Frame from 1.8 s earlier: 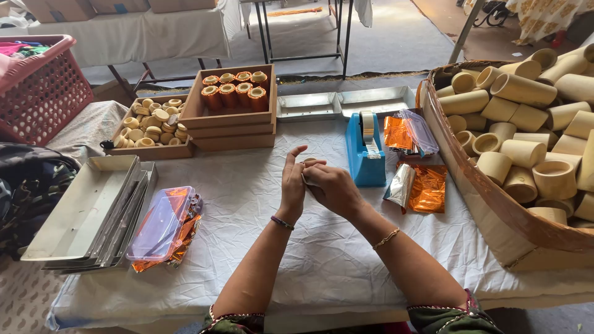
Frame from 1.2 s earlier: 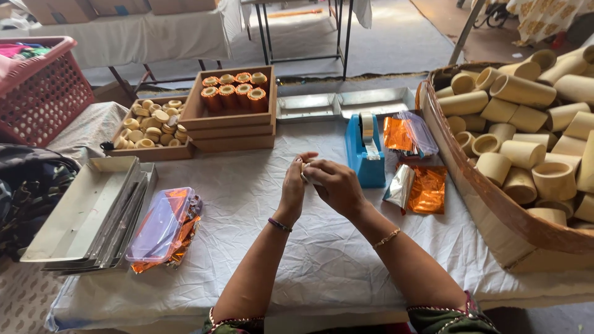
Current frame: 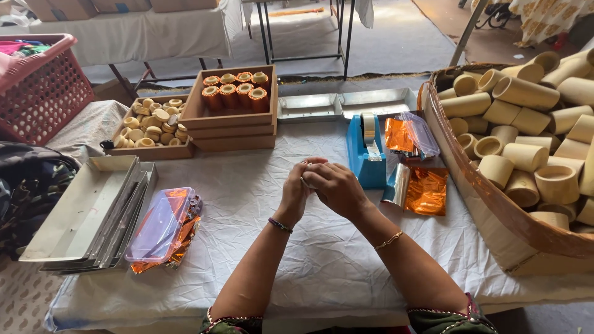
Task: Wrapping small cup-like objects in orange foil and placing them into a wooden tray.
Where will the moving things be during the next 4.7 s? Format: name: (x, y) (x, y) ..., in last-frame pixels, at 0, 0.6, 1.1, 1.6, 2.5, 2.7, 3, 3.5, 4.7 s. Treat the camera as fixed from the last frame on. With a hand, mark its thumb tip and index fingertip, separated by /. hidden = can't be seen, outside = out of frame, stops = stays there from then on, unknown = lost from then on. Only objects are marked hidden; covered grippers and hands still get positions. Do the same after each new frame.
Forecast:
small bamboo ring lid: hidden hidden (315, 164) (318, 157) (288, 175) (284, 178) stops
white wiping cloth: (305, 181) (314, 179) (327, 171) (321, 170) (328, 196) (335, 186) (355, 178) (344, 222) (344, 222)
translucent purple plastic box: (162, 224) (162, 224) (162, 224) (162, 224) (162, 224) (162, 224) (162, 224) (173, 219) (175, 209)
left hand: (303, 163)/(323, 162) (300, 158)/(323, 165) (315, 168)/(320, 156) (313, 163)/(319, 156) (287, 178)/(286, 171) (281, 181)/(272, 167) (225, 229)/(213, 217) (182, 235)/(172, 225) (184, 228)/(180, 217)
right hand: (310, 181)/(305, 177) (316, 178)/(307, 164) (324, 170)/(321, 160) (320, 167)/(319, 160) (327, 198)/(335, 188) (338, 186)/(331, 176) (356, 154)/(348, 151) (342, 166)/(351, 157) (202, 228)/(195, 223)

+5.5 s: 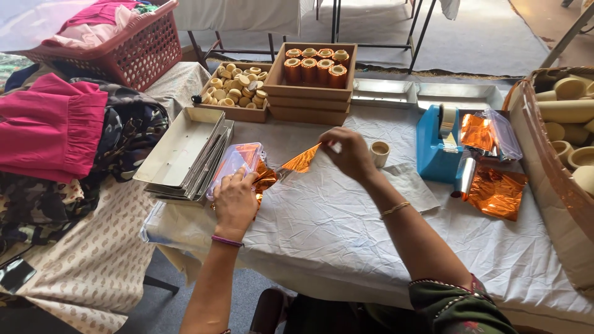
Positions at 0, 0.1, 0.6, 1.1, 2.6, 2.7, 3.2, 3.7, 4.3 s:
small bamboo cup: (379, 154) (379, 154) (379, 154) (379, 154) (358, 161) (358, 162) (359, 160) (354, 160) (356, 164)
orange and silver foil sheet: (301, 161) (317, 154) (363, 178) (351, 164) (357, 153) (355, 174) (353, 168) (348, 170) (347, 174)
left hand: (252, 189)/(254, 174) (259, 189)/(257, 171) (354, 172)/(351, 143) (343, 152)/(344, 144) (346, 180)/(345, 174) (345, 176)/(346, 171) (349, 163)/(348, 161) (344, 154)/(351, 155) (345, 163)/(349, 154)
right hand: (317, 146)/(318, 144) (341, 142)/(341, 141) (372, 149)/(371, 147) (375, 154)/(378, 150) (357, 177)/(365, 161) (358, 177)/(363, 161) (356, 171)/(358, 158) (357, 171)/(358, 161) (359, 178)/(355, 158)

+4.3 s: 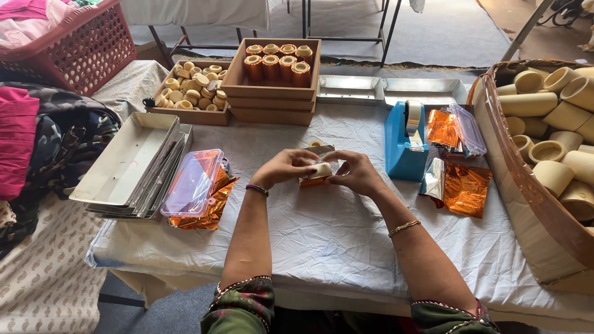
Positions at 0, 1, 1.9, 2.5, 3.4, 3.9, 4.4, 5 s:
orange and silver foil sheet: (316, 178) (318, 176) (320, 175) (321, 177) (330, 172) (330, 173) (331, 174) (322, 178)
strip of clear tape: hidden hidden hidden hidden (418, 142) (418, 146) (435, 149) (319, 167)
left hand: (313, 167)/(318, 156) (311, 178)/(315, 165) stops
right hand: (327, 182)/(323, 161) (327, 180)/(324, 160) (318, 183)/(317, 166) (320, 177)/(320, 166) (424, 140)/(425, 141) (427, 142)/(427, 141) (435, 162)/(447, 141) (322, 171)/(325, 163)

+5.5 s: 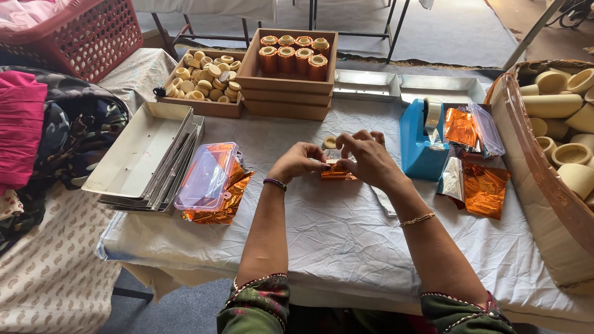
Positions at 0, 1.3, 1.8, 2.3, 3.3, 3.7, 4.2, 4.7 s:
small bamboo cup: (334, 168) (335, 162) (334, 169) (335, 167) (336, 169) (339, 164) (350, 151) (348, 149)
orange and silver foil sheet: (336, 172) (337, 164) (338, 172) (336, 168) (336, 171) (339, 165) (351, 151) (348, 149)
left hand: (326, 167)/(324, 163) (323, 151)/(325, 143) (327, 158)/(321, 153) (325, 156)/(329, 153) (327, 164)/(328, 158) (334, 174)/(337, 155) (350, 160)/(347, 142) (340, 153)/(341, 145)
right hand: (338, 163)/(339, 147) (339, 159)/(341, 148) (341, 174)/(339, 166) (342, 167)/(339, 131) (342, 168)/(339, 166) (343, 166)/(341, 158) (353, 158)/(352, 140) (350, 154)/(349, 139)

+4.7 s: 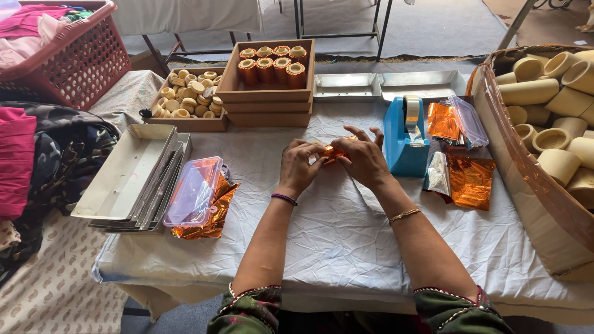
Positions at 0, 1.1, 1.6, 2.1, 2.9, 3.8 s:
strip of clear tape: hidden (414, 135) (415, 134) (421, 127) (416, 138) (350, 150)
right hand: (335, 158)/(332, 144) (419, 135)/(426, 137) (419, 137)/(421, 136) (429, 135)/(435, 132) (426, 138)/(446, 124) (354, 151)/(351, 148)

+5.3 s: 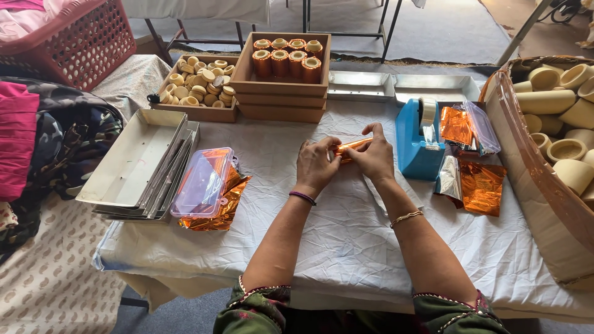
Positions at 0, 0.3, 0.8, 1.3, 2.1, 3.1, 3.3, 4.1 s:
small bamboo cup: (349, 151) (351, 152) (352, 153) (349, 144) (338, 146) (336, 161) (335, 162) (344, 150)
orange and silver foil sheet: (350, 150) (352, 151) (354, 152) (350, 143) (338, 146) (336, 159) (335, 161) (344, 150)
left hand: (340, 156)/(340, 144) (340, 156)/(340, 146) (340, 157)/(341, 147) (342, 165)/(336, 136) (335, 153)/(336, 131) (321, 144)/(334, 147) (328, 147)/(331, 133) (325, 160)/(324, 146)
right hand: (347, 148)/(365, 132) (346, 151)/(368, 138) (350, 148)/(375, 138) (374, 134)/(387, 131) (343, 162)/(351, 138) (339, 165)/(336, 149) (336, 171)/(335, 159) (349, 156)/(350, 145)

